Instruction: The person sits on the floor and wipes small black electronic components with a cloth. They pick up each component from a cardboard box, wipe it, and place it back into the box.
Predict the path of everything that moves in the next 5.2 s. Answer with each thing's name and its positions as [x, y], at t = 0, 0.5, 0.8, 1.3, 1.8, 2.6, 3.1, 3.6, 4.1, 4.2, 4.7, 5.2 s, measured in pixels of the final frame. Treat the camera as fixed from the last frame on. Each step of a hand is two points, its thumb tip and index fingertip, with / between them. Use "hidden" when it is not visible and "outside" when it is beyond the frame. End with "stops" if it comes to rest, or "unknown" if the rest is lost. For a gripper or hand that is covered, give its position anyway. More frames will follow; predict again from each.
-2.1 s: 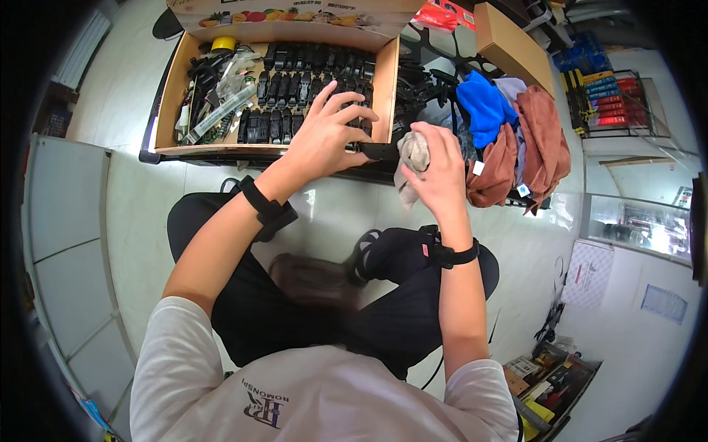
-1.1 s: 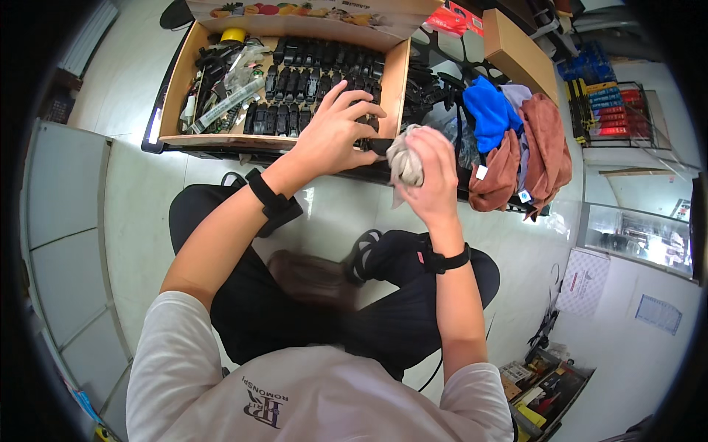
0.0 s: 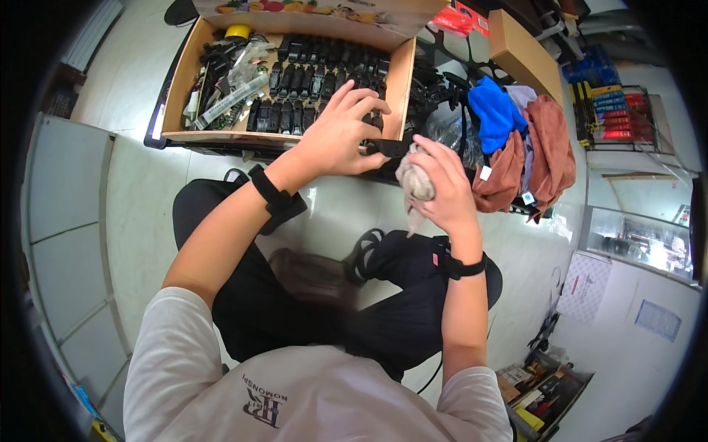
beige wadded cloth: [416, 180] [403, 179] [422, 168] [403, 158] [409, 149] [430, 154] [422, 158] [425, 153] [436, 159] [427, 172] [403, 184] [422, 175]
left hand: [376, 155]/[377, 140] [377, 166]/[373, 145] [372, 150]/[373, 134] [371, 156]/[381, 141] [376, 159]/[374, 144] [385, 160]/[384, 137] [378, 149]/[377, 137] [378, 154]/[383, 142] [375, 159]/[381, 145] [378, 155]/[386, 140] [382, 151]/[399, 129] [382, 150]/[381, 131]
right hand: [415, 191]/[410, 156] [408, 184]/[398, 156] [414, 176]/[422, 139] [391, 168]/[405, 128] [397, 159]/[413, 119] [417, 157]/[440, 128] [405, 159]/[436, 131] [414, 159]/[435, 124] [418, 170]/[437, 137] [413, 184]/[427, 146] [405, 193]/[400, 155] [415, 181]/[419, 146]

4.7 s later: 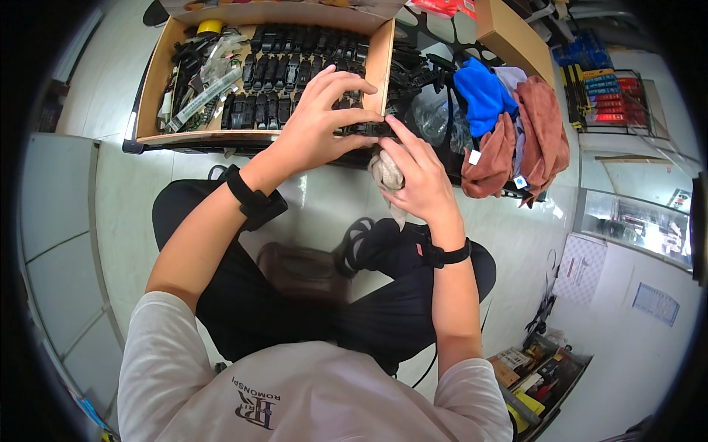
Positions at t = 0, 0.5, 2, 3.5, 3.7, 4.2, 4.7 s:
beige wadded cloth: [387, 173] [407, 164] [379, 188] [415, 149] [389, 167] [391, 159] [398, 141]
small black electronic component: [368, 130] [364, 128] [367, 143] [371, 134] [366, 139] [358, 149] [357, 140]
left hand: [364, 140]/[380, 116] [364, 139]/[361, 119] [358, 146]/[360, 135] [364, 140]/[373, 121] [353, 144]/[369, 133] [348, 142]/[368, 133] [335, 137]/[359, 129]
right hand: [390, 183]/[382, 143] [400, 170]/[403, 133] [371, 207]/[360, 161] [399, 156]/[413, 124] [381, 167]/[398, 132] [379, 158]/[397, 123] [386, 154]/[396, 121]

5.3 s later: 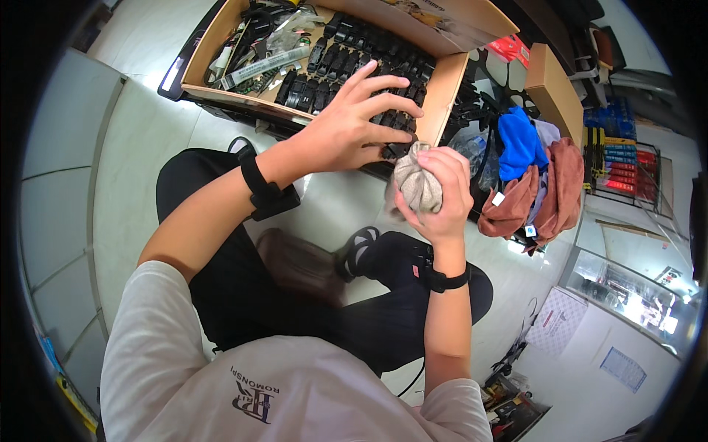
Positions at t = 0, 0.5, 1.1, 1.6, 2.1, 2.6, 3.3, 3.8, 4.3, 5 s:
beige wadded cloth: [417, 183] [392, 177] [378, 178] [372, 192] [367, 186] [363, 187] [366, 178] stops
small black electronic component: [397, 149] [382, 137] [361, 132] [347, 158] [331, 166] [330, 169] [277, 72] [275, 82] stops
left hand: [376, 147]/[403, 140] [358, 141]/[386, 129] [355, 149]/[384, 114] [318, 188]/[376, 131] [301, 190]/[365, 135] [302, 184]/[355, 133] [255, 97]/[286, 47] [251, 102]/[284, 57] [264, 90]/[279, 62] [252, 91]/[278, 67]
right hand: [401, 183]/[422, 153] [394, 176]/[384, 153] [388, 173]/[368, 146] [381, 191]/[362, 164] [374, 197]/[355, 169] [374, 198]/[352, 163] [383, 194]/[350, 145] [382, 198]/[352, 145] stops

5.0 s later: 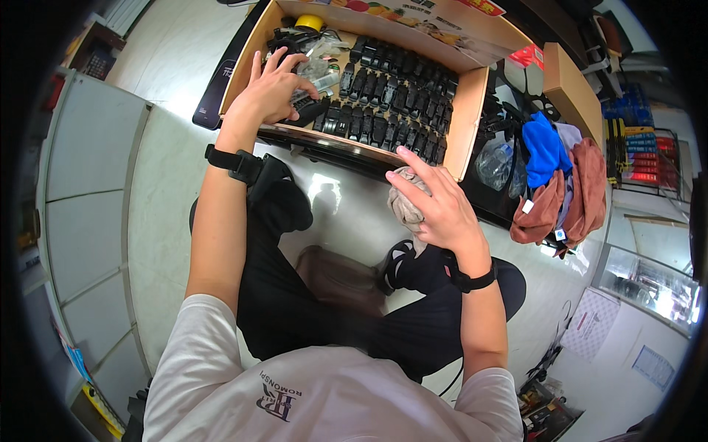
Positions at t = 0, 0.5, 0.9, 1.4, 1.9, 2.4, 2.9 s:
left hand: [287, 118]/[310, 93] [307, 113]/[308, 93] [303, 118]/[299, 100] [296, 109]/[292, 99] [300, 119]/[290, 96] [305, 107]/[288, 88] [299, 106]/[294, 101]

